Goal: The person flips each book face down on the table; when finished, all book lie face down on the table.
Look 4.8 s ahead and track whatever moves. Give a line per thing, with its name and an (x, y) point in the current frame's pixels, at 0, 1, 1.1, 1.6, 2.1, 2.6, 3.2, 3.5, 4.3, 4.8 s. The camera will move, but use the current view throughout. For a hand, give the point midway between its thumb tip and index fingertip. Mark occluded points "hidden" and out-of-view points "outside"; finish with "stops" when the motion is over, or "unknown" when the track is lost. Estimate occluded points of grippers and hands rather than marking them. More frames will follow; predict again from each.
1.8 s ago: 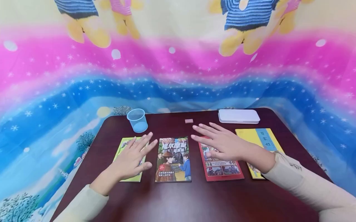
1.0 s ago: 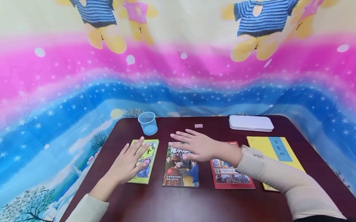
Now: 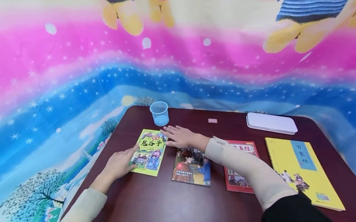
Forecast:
lime green book: (149, 152) (148, 151) (148, 151) (149, 150) (142, 143) (149, 145) (154, 146) (154, 145) (152, 149) (152, 149)
left hand: (139, 156) (136, 164) (135, 164) (136, 161) (131, 151) (147, 150) (152, 161) (149, 162) (143, 163) (142, 163)
right hand: (164, 137) (166, 143) (166, 144) (165, 139) (154, 126) (157, 113) (162, 117) (165, 119) (169, 131) (172, 133)

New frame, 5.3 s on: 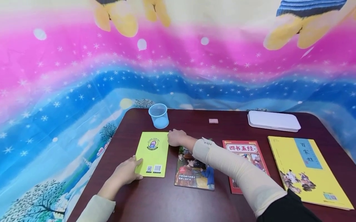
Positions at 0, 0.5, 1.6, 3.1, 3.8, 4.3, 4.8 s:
left hand: (143, 169) (142, 169) (165, 149) (189, 165) (183, 170) (186, 172) (187, 162)
right hand: (170, 137) (170, 138) (199, 132) (212, 144) (209, 150) stops

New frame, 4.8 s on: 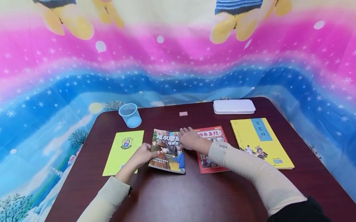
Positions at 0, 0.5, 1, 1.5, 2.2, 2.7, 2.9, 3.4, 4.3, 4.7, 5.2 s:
black detective book: (168, 150) (159, 144) (163, 140) (168, 139) (171, 142) (171, 148) (172, 151) (172, 152) (170, 149) stops
left hand: (157, 154) (157, 141) (168, 141) (173, 150) (175, 154) (175, 161) (174, 165) (172, 167) (172, 164) stops
right hand: (180, 142) (166, 134) (166, 112) (170, 112) (178, 118) (184, 125) (184, 127) (187, 130) (181, 128) stops

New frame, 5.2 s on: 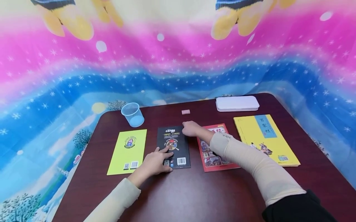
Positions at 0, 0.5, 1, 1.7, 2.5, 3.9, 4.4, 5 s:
left hand: (175, 162) (178, 152) (193, 135) (206, 131) (206, 149) (215, 147) (207, 143) (209, 145)
right hand: (184, 126) (193, 118) (217, 111) (230, 112) (224, 127) (224, 133) stops

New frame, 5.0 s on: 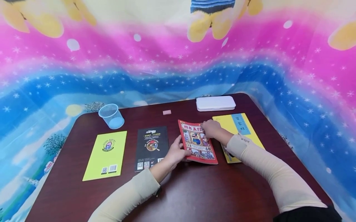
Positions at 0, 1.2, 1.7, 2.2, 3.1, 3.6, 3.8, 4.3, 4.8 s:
red book: (197, 142) (189, 131) (194, 129) (197, 131) (196, 133) (197, 136) (197, 136) (196, 140) (194, 140)
left hand: (188, 144) (191, 135) (196, 144) (197, 146) (195, 149) (195, 154) (195, 154) (190, 162) (187, 161)
right hand: (205, 133) (190, 112) (195, 107) (200, 103) (206, 109) (206, 115) (206, 116) (205, 122) (204, 124)

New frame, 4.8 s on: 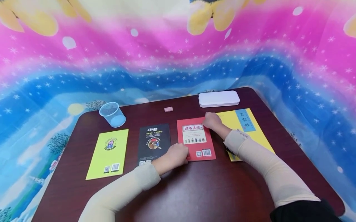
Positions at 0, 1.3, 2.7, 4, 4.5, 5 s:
left hand: (189, 160) (189, 161) (233, 153) (239, 155) (237, 152) (232, 145)
right hand: (207, 121) (204, 123) (244, 115) stops

